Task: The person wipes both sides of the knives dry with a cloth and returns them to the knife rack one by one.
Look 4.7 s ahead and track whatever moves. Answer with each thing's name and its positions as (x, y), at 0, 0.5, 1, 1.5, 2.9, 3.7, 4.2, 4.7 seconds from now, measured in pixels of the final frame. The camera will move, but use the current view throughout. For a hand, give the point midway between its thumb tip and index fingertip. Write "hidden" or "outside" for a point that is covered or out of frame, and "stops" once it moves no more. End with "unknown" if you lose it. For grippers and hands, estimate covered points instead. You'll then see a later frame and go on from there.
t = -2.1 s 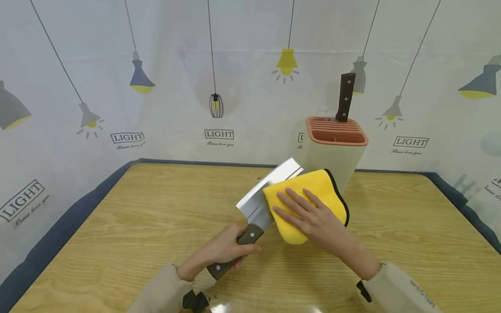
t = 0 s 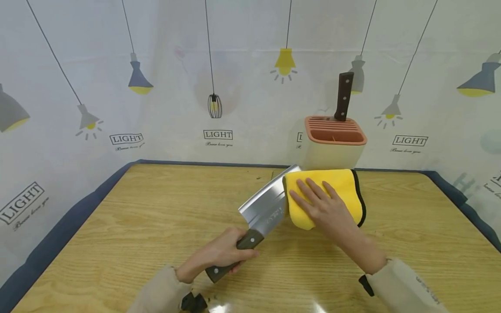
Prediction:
steel cleaver with dark handle: (265, 216) (262, 218) (255, 230) (255, 227) (265, 215) (266, 218) (267, 218) (262, 220)
yellow cloth with black trim: (324, 197) (305, 207) (293, 213) (294, 210) (332, 191) (327, 197) (314, 201) (303, 209)
right hand: (302, 195) (284, 210) (270, 218) (272, 216) (310, 187) (302, 191) (291, 200) (282, 212)

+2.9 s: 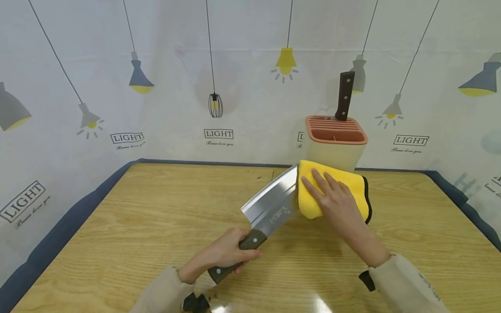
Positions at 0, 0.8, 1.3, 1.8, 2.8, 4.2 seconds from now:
steel cleaver with dark handle: (266, 215) (267, 218) (267, 217) (263, 220) (256, 232) (268, 218)
yellow cloth with black trim: (333, 190) (328, 196) (315, 200) (304, 209) (292, 212) (326, 197)
right hand: (311, 186) (303, 191) (292, 200) (282, 212) (271, 220) (305, 195)

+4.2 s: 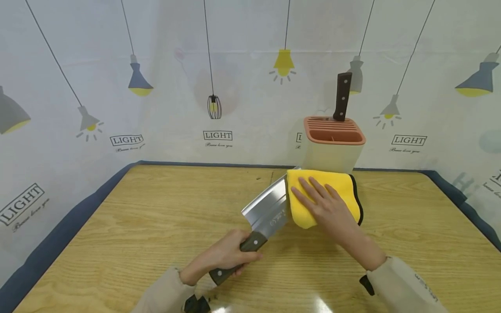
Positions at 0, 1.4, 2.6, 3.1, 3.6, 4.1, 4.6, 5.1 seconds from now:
steel cleaver with dark handle: (267, 218) (268, 221) (254, 242) (254, 243) (261, 232) (268, 220) stops
yellow cloth with black trim: (324, 197) (315, 203) (289, 214) (287, 211) (295, 204) (309, 196) (322, 190) (330, 189)
right hand: (303, 195) (291, 202) (266, 221) (268, 222) (276, 212) (287, 200) (302, 189) (308, 186)

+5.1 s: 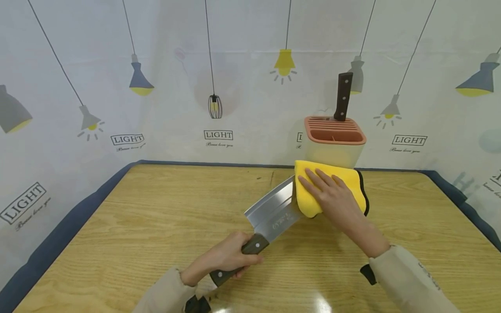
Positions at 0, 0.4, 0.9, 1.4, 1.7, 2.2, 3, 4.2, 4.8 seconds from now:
steel cleaver with dark handle: (268, 220) (268, 220) (268, 218) (264, 221) (260, 226) (255, 236) (266, 219) (267, 217) (266, 214)
yellow cloth with black trim: (330, 189) (331, 189) (320, 197) (306, 203) (297, 207) (290, 212) (306, 201) (334, 192) (324, 200)
left hand: (262, 254) (262, 253) (262, 253) (263, 252) (263, 251) (263, 251) (263, 254) (254, 252) (255, 246)
right hand: (309, 186) (308, 186) (297, 195) (284, 206) (276, 212) (267, 219) (286, 206) (313, 189) (303, 195)

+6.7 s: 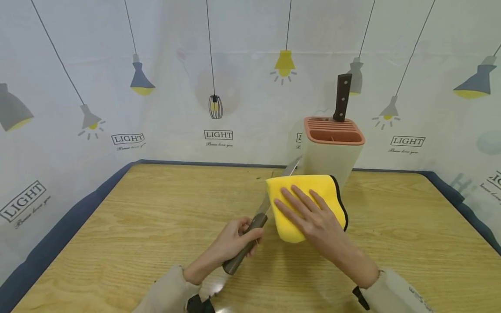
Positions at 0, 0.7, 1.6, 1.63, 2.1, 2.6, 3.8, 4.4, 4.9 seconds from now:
steel cleaver with dark handle: (264, 209) (255, 217) (253, 224) (253, 224) (255, 221) (262, 213) (269, 211) (268, 211) (255, 212)
yellow cloth with black trim: (308, 207) (297, 210) (293, 210) (293, 210) (296, 205) (303, 196) (322, 179) (311, 188) (297, 200)
right hand: (287, 204) (276, 209) (273, 216) (273, 217) (275, 212) (284, 201) (301, 177) (290, 186) (276, 205)

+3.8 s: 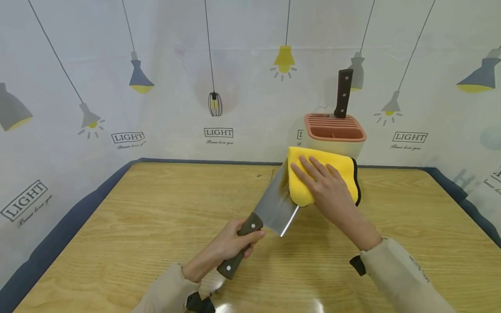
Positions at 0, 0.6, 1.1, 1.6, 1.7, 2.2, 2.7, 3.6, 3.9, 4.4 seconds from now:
steel cleaver with dark handle: (269, 210) (268, 209) (256, 210) (252, 217) (252, 217) (253, 215) (257, 210) (264, 208) stops
yellow cloth with black trim: (323, 177) (312, 186) (297, 198) (290, 202) (290, 202) (292, 198) (294, 194) (304, 180) (308, 176) (314, 174)
right hand: (301, 174) (290, 184) (276, 203) (272, 211) (272, 211) (274, 207) (276, 203) (284, 182) (287, 176) (293, 174)

